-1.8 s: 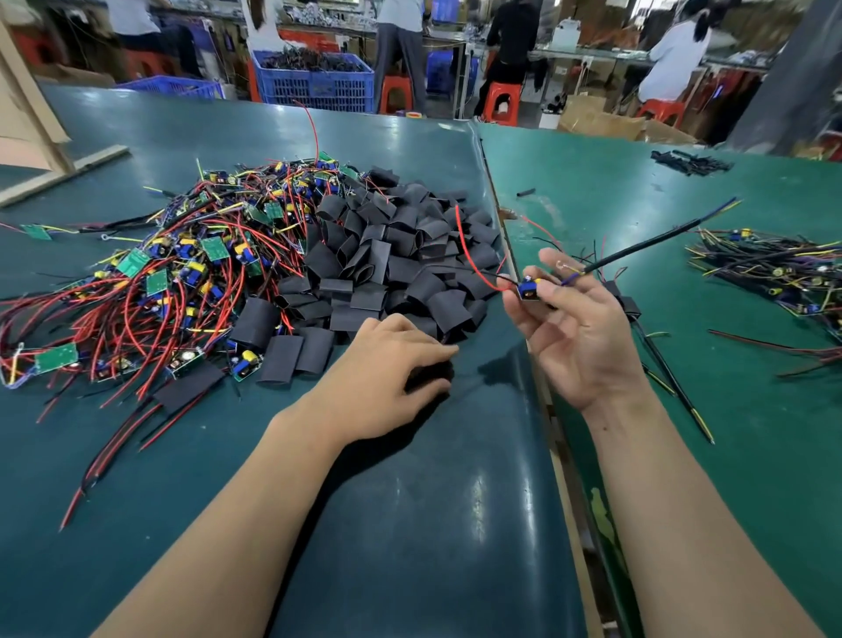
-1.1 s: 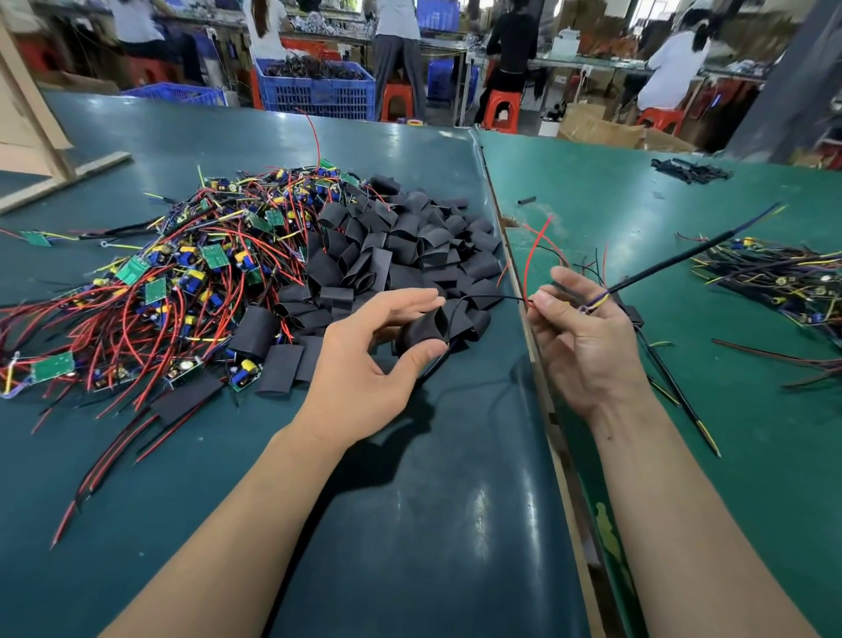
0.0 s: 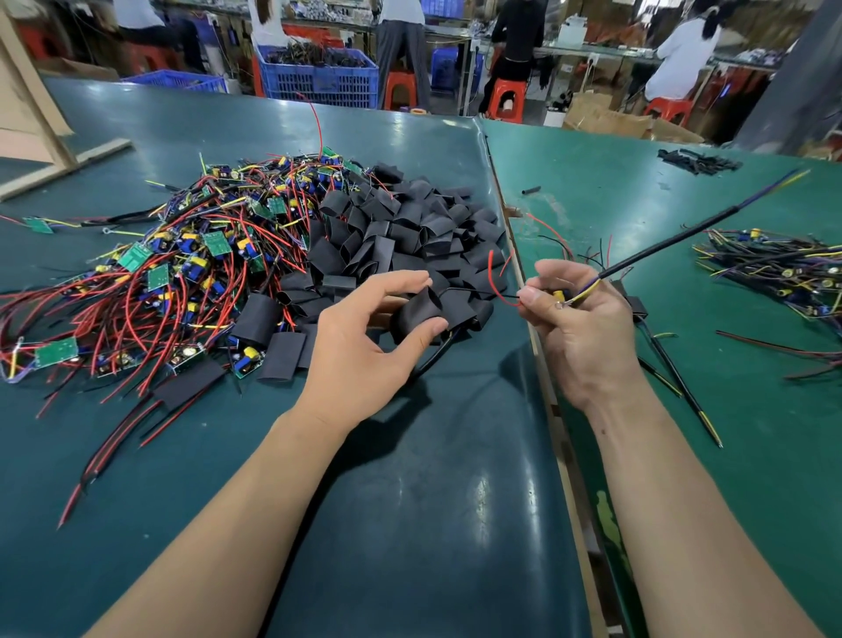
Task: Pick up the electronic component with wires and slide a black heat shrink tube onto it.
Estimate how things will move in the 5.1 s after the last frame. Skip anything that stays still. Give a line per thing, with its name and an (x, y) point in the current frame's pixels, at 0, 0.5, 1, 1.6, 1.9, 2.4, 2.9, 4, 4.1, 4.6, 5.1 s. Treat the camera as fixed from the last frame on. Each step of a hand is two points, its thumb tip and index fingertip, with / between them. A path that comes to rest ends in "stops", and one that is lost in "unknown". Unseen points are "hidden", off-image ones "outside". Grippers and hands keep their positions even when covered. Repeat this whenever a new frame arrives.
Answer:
small circuit board with wires: (555, 296) (532, 304) (534, 305) (541, 305) (560, 297) (567, 300) (527, 312) (462, 329) (460, 329) (460, 324) (464, 332)
black heat shrink tube: (418, 313) (402, 328) (399, 321) (396, 324) (398, 323) (411, 322) (436, 337) (431, 357) (430, 354) (428, 344) (434, 339)
left hand: (438, 319)/(426, 277) (434, 298)/(435, 329) (425, 296)/(443, 309) (431, 307)/(440, 315) (436, 307)/(443, 300) (457, 327)/(437, 291) (473, 360)/(449, 303) (482, 397)/(448, 293) (445, 381)/(438, 308) (439, 357)/(436, 319) (444, 358)/(445, 320)
right hand: (519, 296)/(540, 268) (488, 309)/(500, 279) (492, 288)/(480, 285) (517, 283)/(501, 280) (514, 299)/(514, 284) (520, 300)/(521, 287) (487, 282)/(483, 307) (466, 327)/(471, 315) (466, 329)/(470, 315) (469, 326)/(467, 307) (480, 339)/(471, 321)

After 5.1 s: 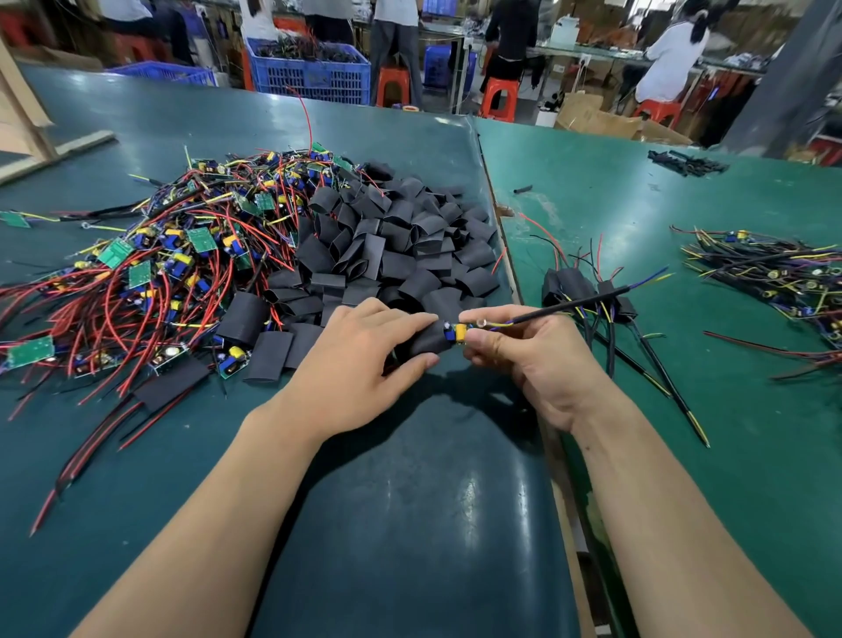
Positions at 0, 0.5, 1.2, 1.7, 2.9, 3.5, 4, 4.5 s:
small circuit board with wires: (455, 333) (459, 338) (450, 335) (449, 320) (444, 317) (440, 319) (444, 324) (506, 311)
black heat shrink tube: (425, 339) (431, 343) (432, 345) (440, 320) (440, 316) (437, 319) (443, 324) (501, 312)
left hand: (435, 358)/(436, 319) (440, 355)/(441, 316) (438, 362)/(455, 301) (436, 350)/(434, 299) (438, 353)/(425, 296) (447, 339)/(431, 273) (464, 348)/(452, 284) (414, 290)/(406, 264)
right hand: (471, 340)/(462, 321) (460, 345)/(467, 324) (445, 340)/(452, 329) (471, 317)/(471, 317) (464, 309)/(459, 314) (455, 314)/(449, 312) (457, 316)/(464, 331) (592, 299)/(574, 294)

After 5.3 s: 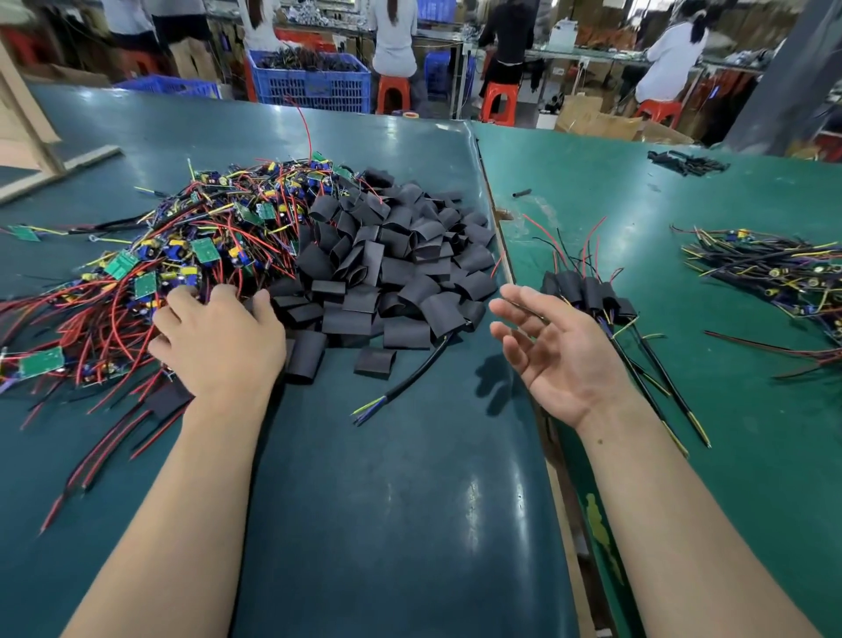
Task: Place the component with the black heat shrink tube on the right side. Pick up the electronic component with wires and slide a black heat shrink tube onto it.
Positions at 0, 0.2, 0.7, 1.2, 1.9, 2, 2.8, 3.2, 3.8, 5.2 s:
small circuit board with wires: hidden hidden hidden (456, 344) (514, 285) (516, 286) (507, 275) (562, 255) (559, 272) (579, 263)
black heat shrink tube: hidden hidden hidden hidden hidden hidden hidden (362, 333) (344, 345) (342, 334)
left hand: (253, 294)/(220, 294) (249, 295)/(234, 291) (252, 263)/(246, 281) (464, 348)/(466, 346) (412, 307)/(398, 274) (406, 295)/(386, 257) (381, 335)/(378, 313) (349, 349)/(374, 313) (314, 352)/(362, 341) (355, 343)/(360, 311)
right hand: (516, 292)/(498, 292) (516, 293)/(499, 293) (515, 294)/(495, 294) (449, 345)/(466, 272) (512, 300)/(514, 273) (513, 300)/(514, 272) (514, 303)/(512, 253) (572, 262)/(559, 244) (561, 266)/(557, 244) (603, 241)/(554, 245)

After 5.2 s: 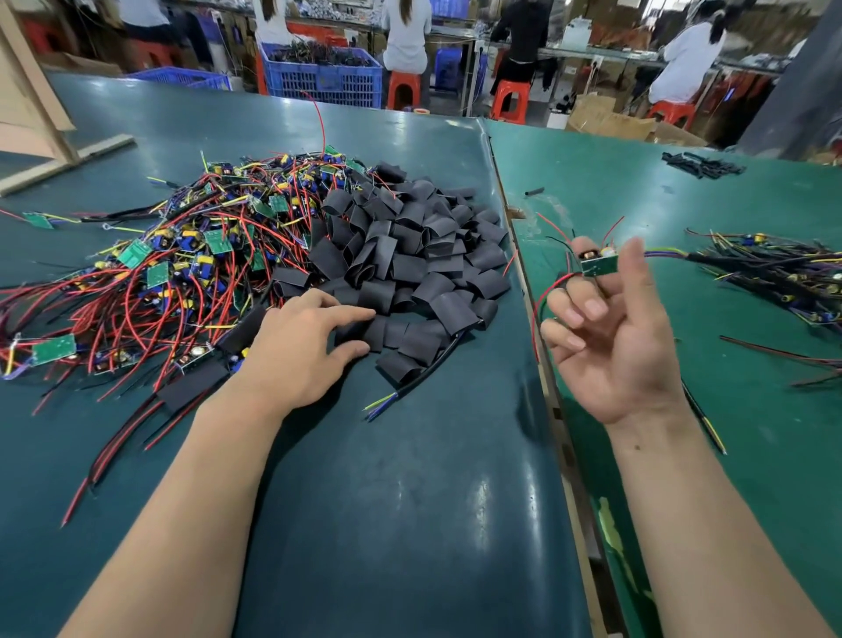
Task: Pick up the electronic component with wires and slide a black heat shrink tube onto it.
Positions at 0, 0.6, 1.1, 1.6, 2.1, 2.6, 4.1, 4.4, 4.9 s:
small circuit board with wires: (599, 263) (575, 292) (580, 301) (580, 310) (582, 312) (579, 315) (481, 308) (477, 314) (458, 323)
black heat shrink tube: (353, 329) (384, 303) (401, 303) (396, 297) (398, 297) (396, 299) (443, 316) (442, 315) (448, 326)
left hand: (366, 339)/(371, 306) (392, 311)/(382, 284) (409, 316)/(406, 283) (403, 310)/(405, 277) (407, 314)/(401, 283) (407, 313)/(404, 278) (455, 335)/(446, 296) (443, 331)/(441, 294) (454, 336)/(449, 299)
right hand: (625, 240)/(574, 244) (559, 273)/(536, 278) (550, 293)/(551, 290) (549, 303)/(546, 302) (547, 310)/(546, 307) (547, 314)/(542, 315) (502, 315)/(500, 302) (493, 327)/(491, 310) (481, 329)/(481, 312)

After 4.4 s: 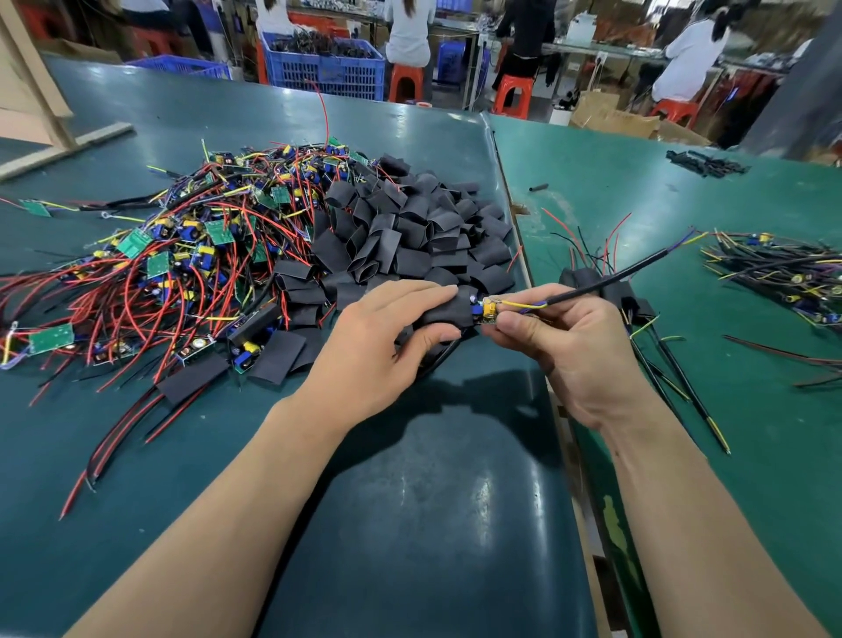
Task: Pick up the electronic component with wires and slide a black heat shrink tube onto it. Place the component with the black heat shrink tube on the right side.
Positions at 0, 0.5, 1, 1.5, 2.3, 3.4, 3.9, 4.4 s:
small circuit board with wires: (483, 309) (463, 318) (458, 314) (625, 259) (631, 299) stops
black heat shrink tube: (447, 309) (453, 321) (455, 314) (625, 259) (631, 299) stops
left hand: (448, 326)/(446, 288) (459, 331)/(454, 294) (466, 331)/(454, 265) (424, 283)/(413, 258) (346, 308)/(334, 285) (259, 240)/(242, 291) (254, 313)/(257, 313) (367, 244)/(381, 225)
right hand: (499, 322)/(497, 305) (487, 324)/(488, 307) (493, 317)/(489, 302) (623, 270)/(621, 283) (553, 300)/(543, 299) (537, 298)/(529, 302) (536, 298)/(526, 303) (491, 316)/(478, 301)

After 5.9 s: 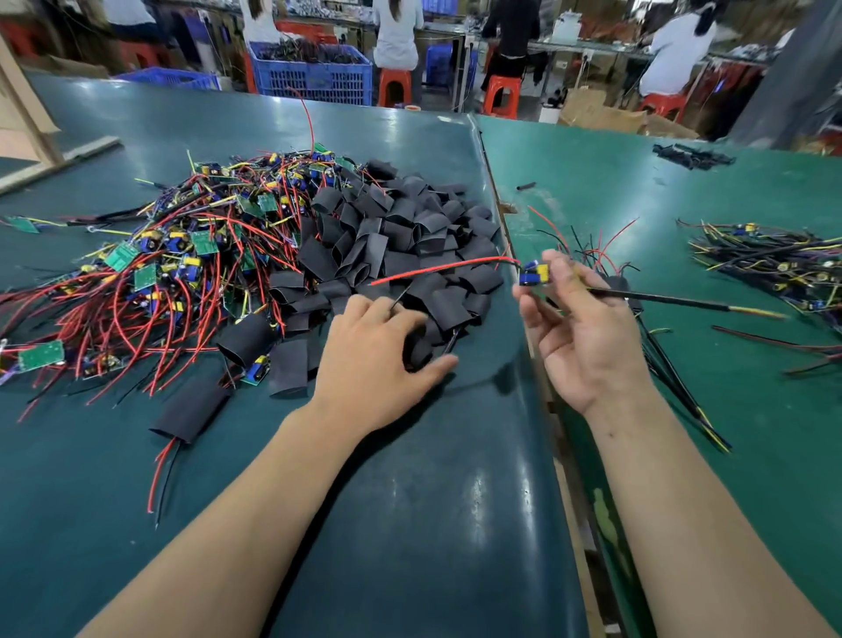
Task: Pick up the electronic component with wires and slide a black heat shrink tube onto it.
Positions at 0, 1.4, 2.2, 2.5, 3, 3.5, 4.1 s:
small circuit board with wires: (535, 274) (578, 278) (573, 276) (572, 276) (575, 285) (586, 286) (586, 281)
black heat shrink tube: hidden hidden (401, 362) (390, 357) (393, 367) (392, 332) (411, 325)
left hand: (453, 352)/(425, 318) (413, 335)/(432, 313) (445, 377)/(417, 303) (412, 365)/(400, 336) (416, 380)/(410, 341) (410, 342)/(402, 315) (422, 334)/(419, 298)
right hand: (546, 265)/(539, 260) (570, 271)/(577, 263) (553, 275)/(560, 259) (551, 272)/(554, 263) (536, 282)/(546, 273) (545, 278)/(543, 285) (553, 271)/(561, 266)

